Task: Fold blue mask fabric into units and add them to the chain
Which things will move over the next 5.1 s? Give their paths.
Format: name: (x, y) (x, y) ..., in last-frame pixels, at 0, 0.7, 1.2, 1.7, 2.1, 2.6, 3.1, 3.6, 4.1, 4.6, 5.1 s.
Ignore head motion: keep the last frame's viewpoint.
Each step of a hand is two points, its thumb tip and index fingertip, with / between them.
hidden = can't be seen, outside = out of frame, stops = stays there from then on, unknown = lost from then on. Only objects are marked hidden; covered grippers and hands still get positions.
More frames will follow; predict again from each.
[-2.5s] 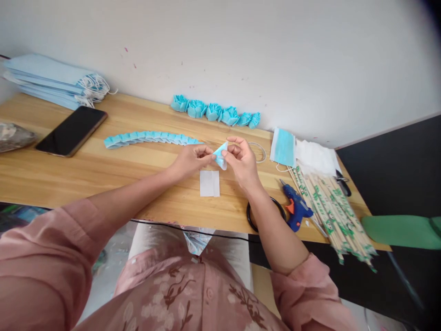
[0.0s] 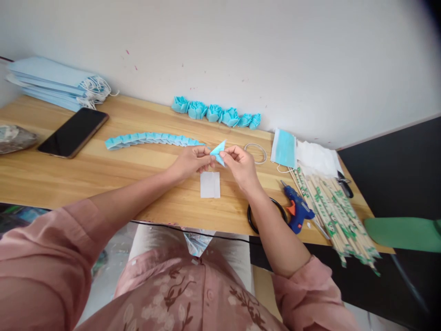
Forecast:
left hand: (218, 158)/(212, 162) (216, 158)/(211, 161) (217, 158)/(212, 162) (218, 152)/(212, 164) (217, 149)/(211, 161) (218, 151)/(211, 161) (215, 147)/(211, 162) (218, 150)/(211, 158) (214, 143)/(209, 156) (217, 146)/(212, 158) (225, 149)/(216, 155)
right hand: (220, 153)/(223, 158) (219, 152)/(222, 157) (221, 153)/(224, 157) (221, 152)/(224, 156) (220, 153)/(224, 157) (230, 144)/(224, 145) (219, 151)/(223, 160) stops

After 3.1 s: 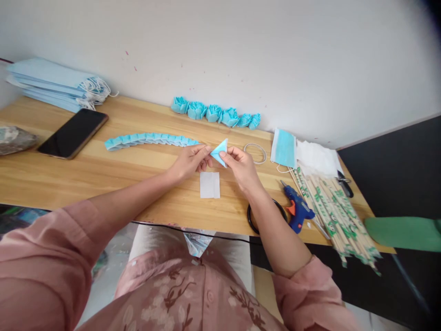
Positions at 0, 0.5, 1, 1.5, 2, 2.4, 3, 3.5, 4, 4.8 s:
small folded blue mask fabric piece: (220, 153) (220, 153) (219, 154) (221, 153) (223, 152) (225, 152) (223, 159) (218, 145) (219, 143) (222, 144)
left hand: (214, 147)/(210, 162) (218, 151)/(210, 158) (214, 143)/(209, 156) (216, 147)/(211, 159) (225, 149)/(215, 156) (227, 143)/(216, 155) (224, 154)/(214, 163) (218, 141)/(208, 153) (220, 143)/(210, 154) (221, 144)/(211, 154)
right hand: (219, 151)/(223, 160) (218, 152)/(223, 161) (217, 153)/(224, 162) (219, 153)/(225, 162) (219, 153)/(226, 161) (222, 151)/(230, 159) (228, 145)/(230, 154) (225, 154)/(220, 143) (221, 152)/(220, 153) (221, 152)/(224, 156)

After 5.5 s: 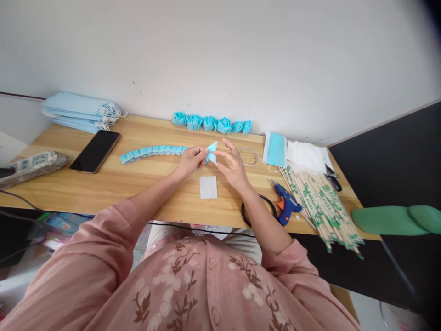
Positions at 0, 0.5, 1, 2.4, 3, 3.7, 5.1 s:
left hand: (212, 149)/(204, 160) (211, 151)/(204, 161) (214, 152)/(206, 161) (215, 154)/(207, 162) (214, 153)/(207, 162) (214, 155)/(207, 162) (218, 156)/(211, 158)
right hand: (216, 163)/(212, 154) (213, 162)/(212, 162) (214, 160)/(214, 160) (215, 160)/(214, 154) (216, 160)/(222, 153) (216, 157)/(219, 158) (217, 156)/(217, 159)

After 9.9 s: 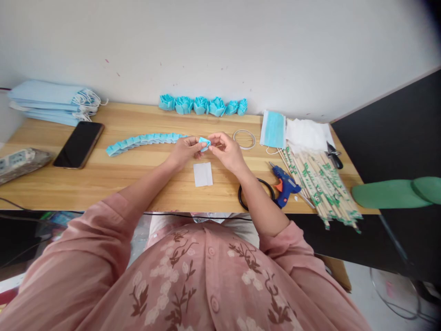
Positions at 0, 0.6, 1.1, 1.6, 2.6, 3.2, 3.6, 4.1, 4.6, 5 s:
left hand: (211, 143)/(205, 148) (209, 142)/(204, 146) (212, 147)/(205, 150) (209, 142)/(204, 145) (212, 148)/(206, 151) (209, 151)/(207, 126) (210, 152)/(209, 127) (210, 154)/(212, 130) (211, 151)/(209, 128) (209, 142)/(207, 132)
right hand: (209, 147)/(208, 140) (211, 143)/(210, 134) (210, 144)/(208, 136) (202, 152)/(203, 133) (210, 146)/(207, 137) (209, 147)/(206, 138) (209, 146)/(207, 143) (207, 147)/(211, 150) (207, 146)/(211, 150) (210, 143)/(215, 148)

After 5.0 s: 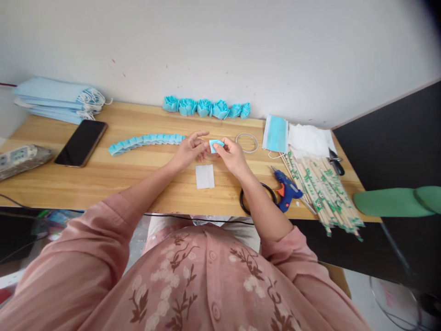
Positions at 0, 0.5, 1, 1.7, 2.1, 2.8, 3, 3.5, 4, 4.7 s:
left hand: (212, 144)/(210, 134) (217, 147)/(207, 155) (214, 146)/(206, 153) (211, 144)/(204, 150) (208, 143)/(203, 149) (210, 145)/(204, 151) (211, 145)/(204, 151) (212, 146)/(204, 152) stops
right hand: (213, 145)/(217, 151) (212, 146)/(218, 151) (221, 136)/(216, 146) (259, 120)/(242, 128) (271, 135)/(260, 141) (248, 175)/(245, 176) (249, 174)/(246, 176) (255, 164)/(254, 165) (234, 123)/(224, 125) (219, 143)/(215, 143)

